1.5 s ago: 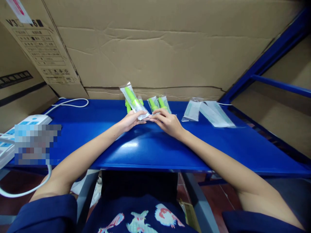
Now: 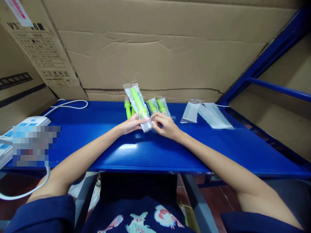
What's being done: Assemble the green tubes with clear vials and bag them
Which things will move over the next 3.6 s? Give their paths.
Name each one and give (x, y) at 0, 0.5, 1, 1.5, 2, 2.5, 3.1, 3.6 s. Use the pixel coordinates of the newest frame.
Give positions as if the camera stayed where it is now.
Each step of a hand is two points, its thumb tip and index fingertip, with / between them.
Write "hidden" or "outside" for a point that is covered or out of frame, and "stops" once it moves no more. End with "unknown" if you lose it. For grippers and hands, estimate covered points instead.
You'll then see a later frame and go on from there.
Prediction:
left hand: (150, 120)/(148, 115) (151, 128)/(149, 117) (150, 127)/(150, 114) (151, 122)/(149, 120) (156, 127)/(152, 121) (155, 126)/(151, 116) (156, 126)/(152, 119) (156, 125)/(152, 119)
right hand: (152, 123)/(158, 128) (152, 122)/(157, 127) (151, 119)/(154, 120) (152, 117)/(152, 125) (151, 120)/(156, 127) (151, 118)/(154, 127) (151, 119)/(151, 129) (151, 119)/(151, 131)

